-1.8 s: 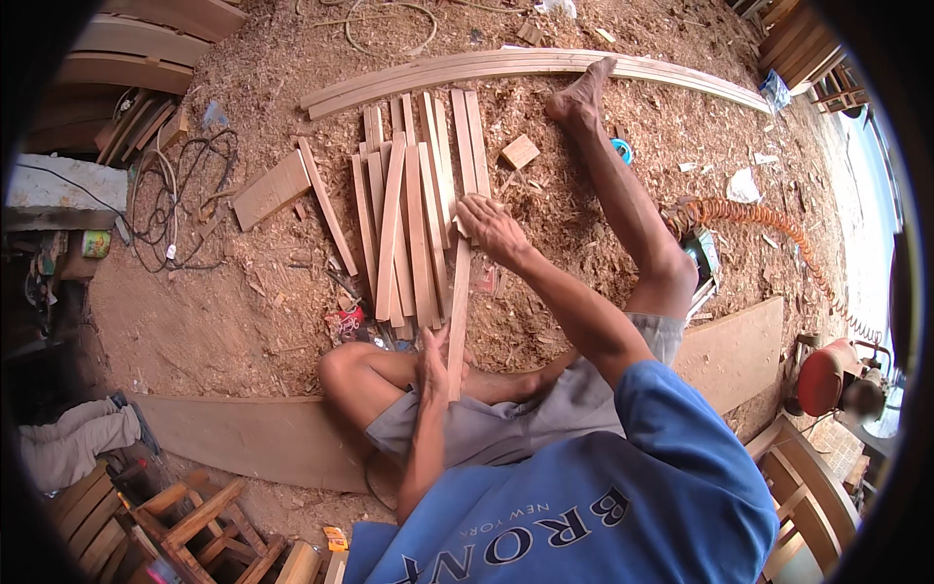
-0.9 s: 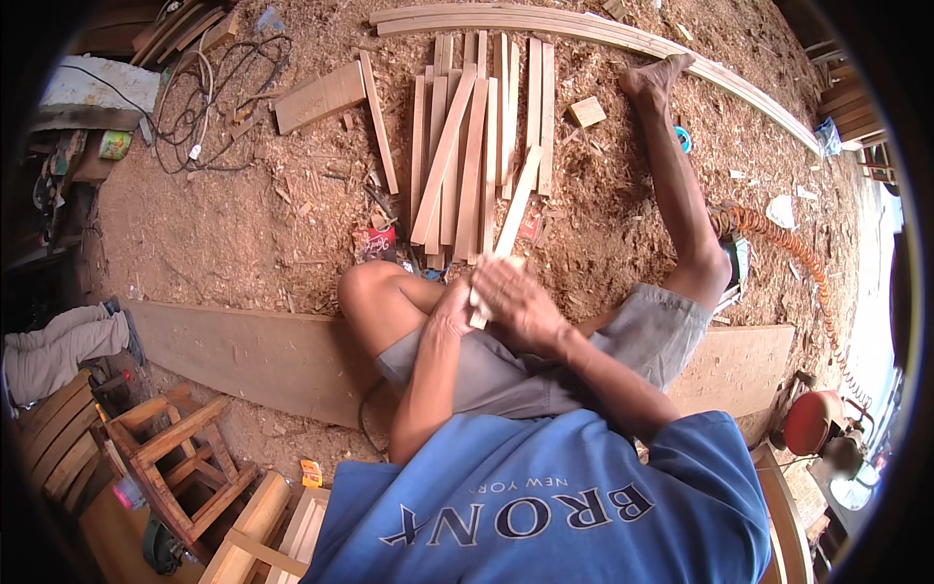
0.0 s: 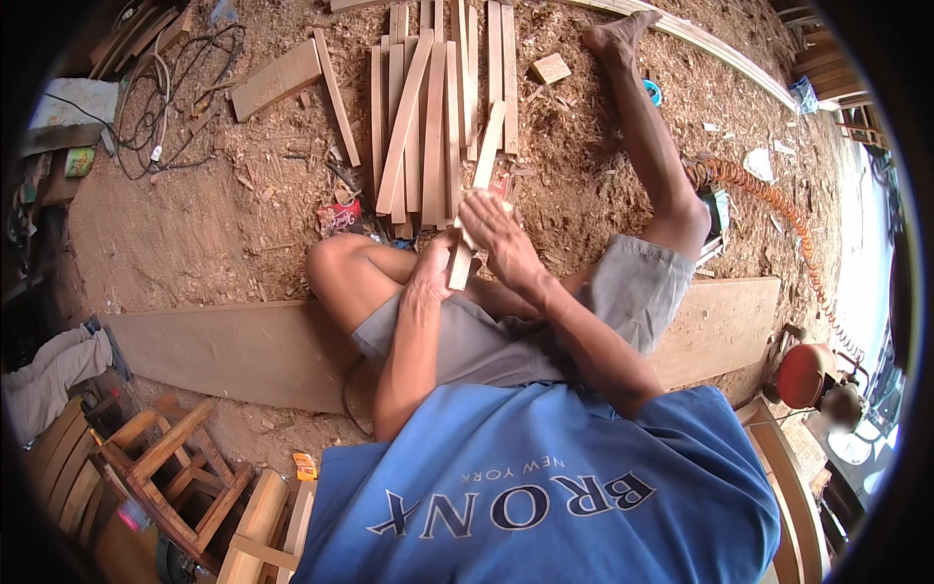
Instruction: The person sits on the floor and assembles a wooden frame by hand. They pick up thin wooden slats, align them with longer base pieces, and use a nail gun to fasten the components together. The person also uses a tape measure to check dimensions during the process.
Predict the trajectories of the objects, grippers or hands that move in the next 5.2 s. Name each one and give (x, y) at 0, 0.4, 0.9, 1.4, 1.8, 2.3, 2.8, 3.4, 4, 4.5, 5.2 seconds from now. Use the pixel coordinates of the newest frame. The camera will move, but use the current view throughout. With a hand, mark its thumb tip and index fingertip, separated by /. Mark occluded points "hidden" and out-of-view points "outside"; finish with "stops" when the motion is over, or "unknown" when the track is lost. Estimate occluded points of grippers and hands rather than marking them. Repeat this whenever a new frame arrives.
short wooden slat: (480, 190) (477, 192) (475, 192) (471, 204) (468, 187) (495, 196) (494, 205) (487, 201) stops
folded sandpaper piece: (480, 218) (475, 263) (474, 249) (495, 140) (529, 279) (501, 254) (501, 168) (505, 115) (503, 113) (504, 108) (499, 142)
left hand: (456, 221)/(473, 225) (457, 228)/(473, 230) (452, 229)/(469, 233) (454, 232)/(467, 229) (450, 213)/(468, 218) (469, 233)/(490, 229) (476, 227)/(491, 233) (471, 235)/(487, 226) (473, 233)/(488, 227) (470, 238)/(485, 227) (472, 240)/(488, 228)
right hand: (490, 238)/(464, 204) (479, 287)/(460, 253) (480, 268)/(453, 237) (503, 149)/(480, 121) (545, 304)/(517, 276) (498, 285)/(478, 247) (507, 175)/(484, 148) (509, 117)/(491, 98) (514, 118)/(496, 92) (501, 118)/(493, 103) (498, 147)/(485, 127)

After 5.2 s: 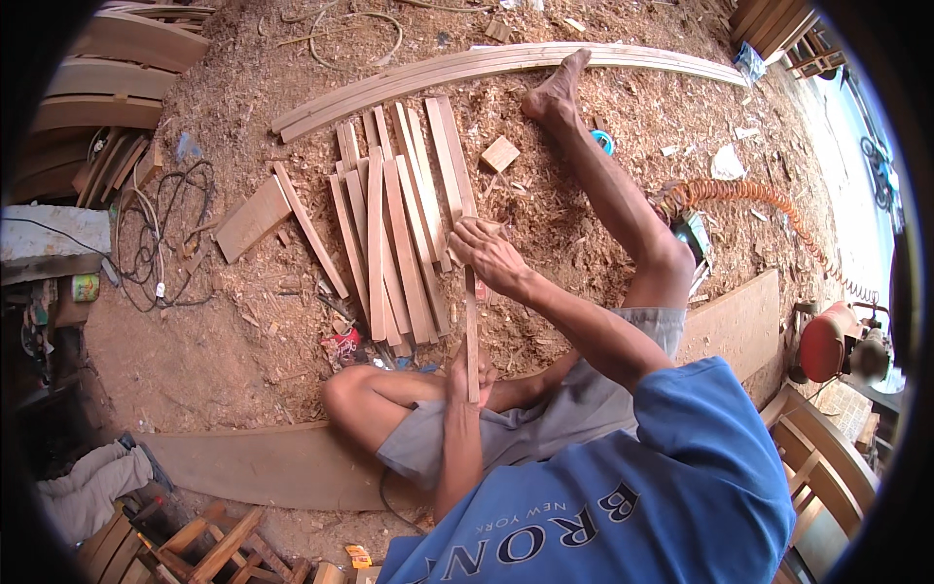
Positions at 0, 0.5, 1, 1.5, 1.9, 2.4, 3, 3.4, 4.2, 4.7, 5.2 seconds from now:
short wooden slat: (471, 304) (470, 304) (470, 299) (471, 291) (476, 286) (479, 288) (476, 280) (476, 283) (448, 324) (464, 311) (498, 335)
folded sandpaper piece: (468, 242) (469, 229) (466, 206) (480, 346) (488, 349) (485, 363) (483, 349) (481, 364) (452, 249) (519, 203) (567, 213)
left hand: (466, 342)/(478, 326) (462, 343)/(473, 343) (463, 342)/(475, 331) (454, 340)/(472, 327) (456, 334)/(471, 325) (456, 328)/(473, 317) (465, 323)/(484, 327) (462, 325)/(484, 317) (467, 325)/(483, 325) (471, 336)/(486, 341) (467, 369)/(485, 371)
right hand: (469, 248)/(453, 231) (472, 234)/(455, 217) (467, 210)/(459, 198) (483, 362)/(456, 340) (488, 366)/(462, 340) (488, 386)/(460, 366) (494, 361)/(460, 353) (493, 384)/(458, 371) (450, 270)/(430, 248) (515, 231)/(499, 193) (552, 249)/(540, 201)

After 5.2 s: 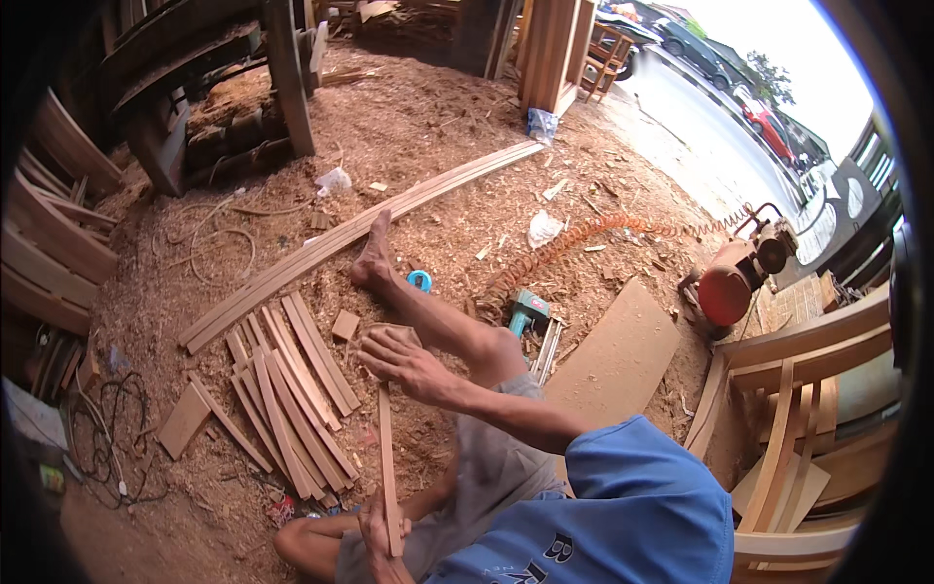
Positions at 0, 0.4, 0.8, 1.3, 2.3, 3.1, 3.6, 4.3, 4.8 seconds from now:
short wooden slat: (387, 460) (361, 436) (351, 435) (348, 437) (318, 480) (405, 470) (400, 445) (383, 435) (384, 438)
folded sandpaper piece: (385, 349) (360, 316) (355, 388) (356, 395) (368, 405) (385, 406) (390, 357) (375, 408) (376, 325)
left hand: (373, 493)/(389, 490) (347, 481)/(366, 476) (343, 481)/(360, 476) (356, 493)/(368, 467) (324, 530)/(323, 526) (433, 515)/(410, 483) (432, 504)/(398, 459) (430, 519)/(383, 476) (431, 556)/(374, 504)
right hand: (388, 379)/(361, 349) (374, 342)/(334, 329) (373, 399)/(339, 404) (364, 368)/(347, 374) (356, 394)/(350, 389) (391, 410)/(364, 407) (387, 372)/(360, 356) (391, 429)/(362, 432) (387, 348)/(352, 325)

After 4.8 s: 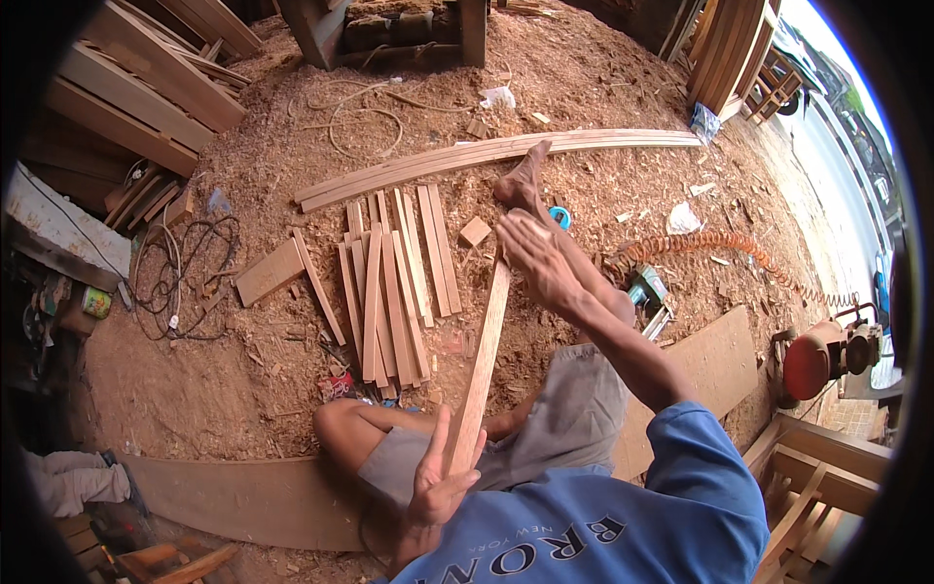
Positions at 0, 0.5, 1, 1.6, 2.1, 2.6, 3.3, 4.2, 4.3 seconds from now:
short wooden slat: (487, 347) (498, 355) (513, 353) (480, 344) (482, 327) (477, 335) (474, 337) (477, 329) (477, 329)
folded sandpaper piece: (521, 237) (542, 252) (559, 255) (473, 352) (464, 367) (484, 306) (486, 314) (521, 395) (521, 393)
left hand: (477, 481)/(444, 409) (476, 474)/(450, 399) (479, 467)/(457, 382) (457, 447)/(414, 365) (470, 436)/(425, 355) (466, 431)/(419, 350) (470, 446)/(427, 360) (474, 325)/(460, 314) (479, 322)/(464, 310)
right hand: (522, 263)/(499, 227) (524, 285)/(507, 246) (539, 288)/(529, 246) (464, 392)/(438, 364) (470, 401)/(436, 387) (475, 352)/(455, 315) (467, 373)/(446, 335) (538, 412)/(507, 390) (538, 410)/(509, 388)

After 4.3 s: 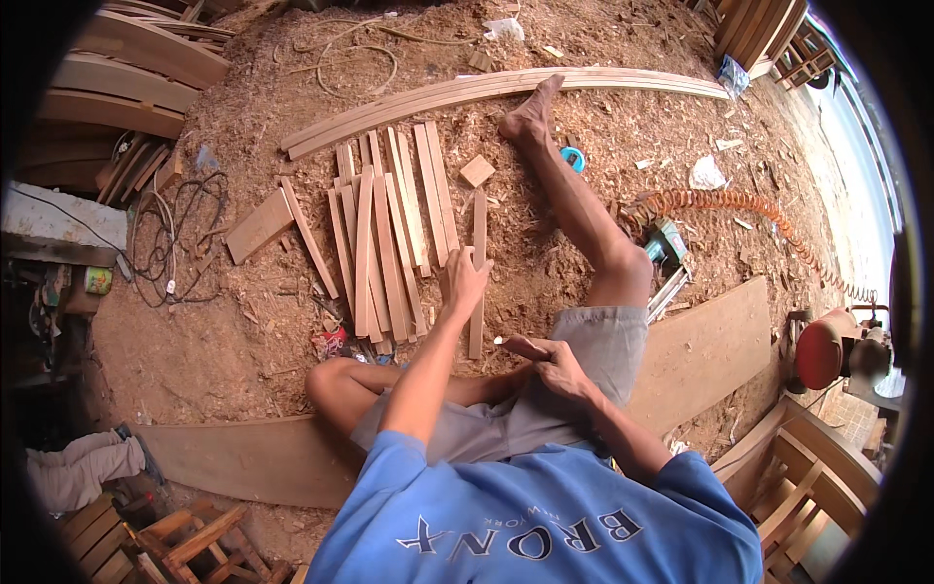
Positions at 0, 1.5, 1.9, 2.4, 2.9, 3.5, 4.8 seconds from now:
short wooden slat: (479, 273) (399, 297) (396, 324) (434, 318) (433, 317) (433, 315) (421, 310)
folded sandpaper piece: (522, 347) (524, 323) (439, 310) (458, 291) (474, 253) (465, 263) (439, 266)
left hand: (481, 266)/(465, 253) (382, 317)/(366, 300) (381, 368)/(374, 350) (409, 367)/(400, 354) (403, 369)/(404, 358) (407, 368)/(405, 356) (382, 368)/(384, 345)
right hand: (540, 367)/(510, 342) (531, 342)/(504, 312) (449, 330)/(411, 310) (453, 293)/(428, 274) (473, 262)/(449, 236) (459, 279)/(442, 251) (449, 285)/(434, 259)

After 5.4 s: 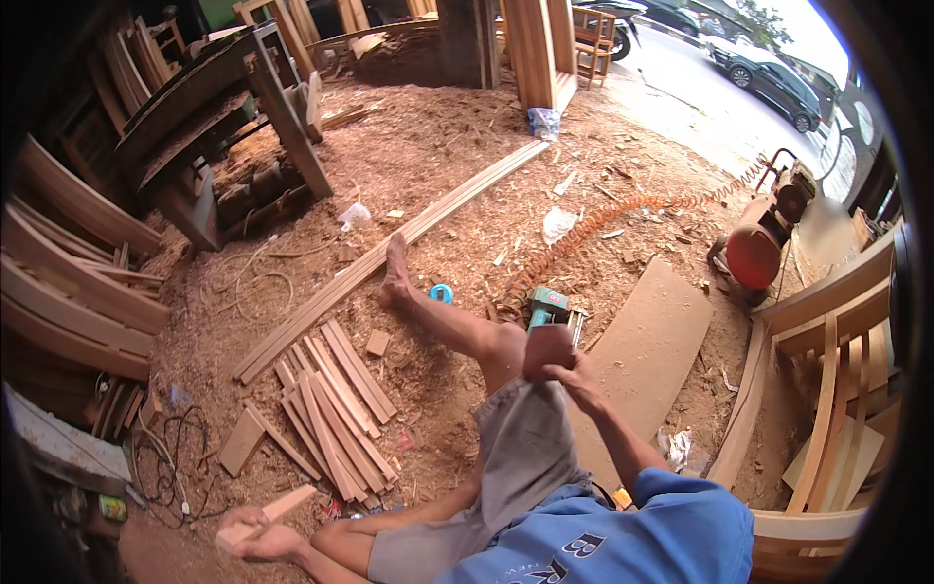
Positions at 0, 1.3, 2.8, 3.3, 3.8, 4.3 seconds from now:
short wooden slat: (270, 512) (265, 447) (296, 438) (334, 415) (366, 368) (365, 377)
folded sandpaper piece: (549, 352) (438, 325) stops
long curved wooden strip: (375, 263) (375, 263) (399, 320) (461, 270) (497, 256) (503, 250)
left hand: (235, 549)/(241, 519) (182, 390)/(191, 376) (226, 421)/(218, 425) (281, 391)/(284, 383) (359, 322)/(348, 315) (358, 332)/(354, 321)
right hand: (548, 370)/(545, 353) (451, 324)/(438, 324) (404, 272)/(400, 267) (470, 229)/(465, 229) (479, 246)/(471, 249) (457, 253)/(447, 256)

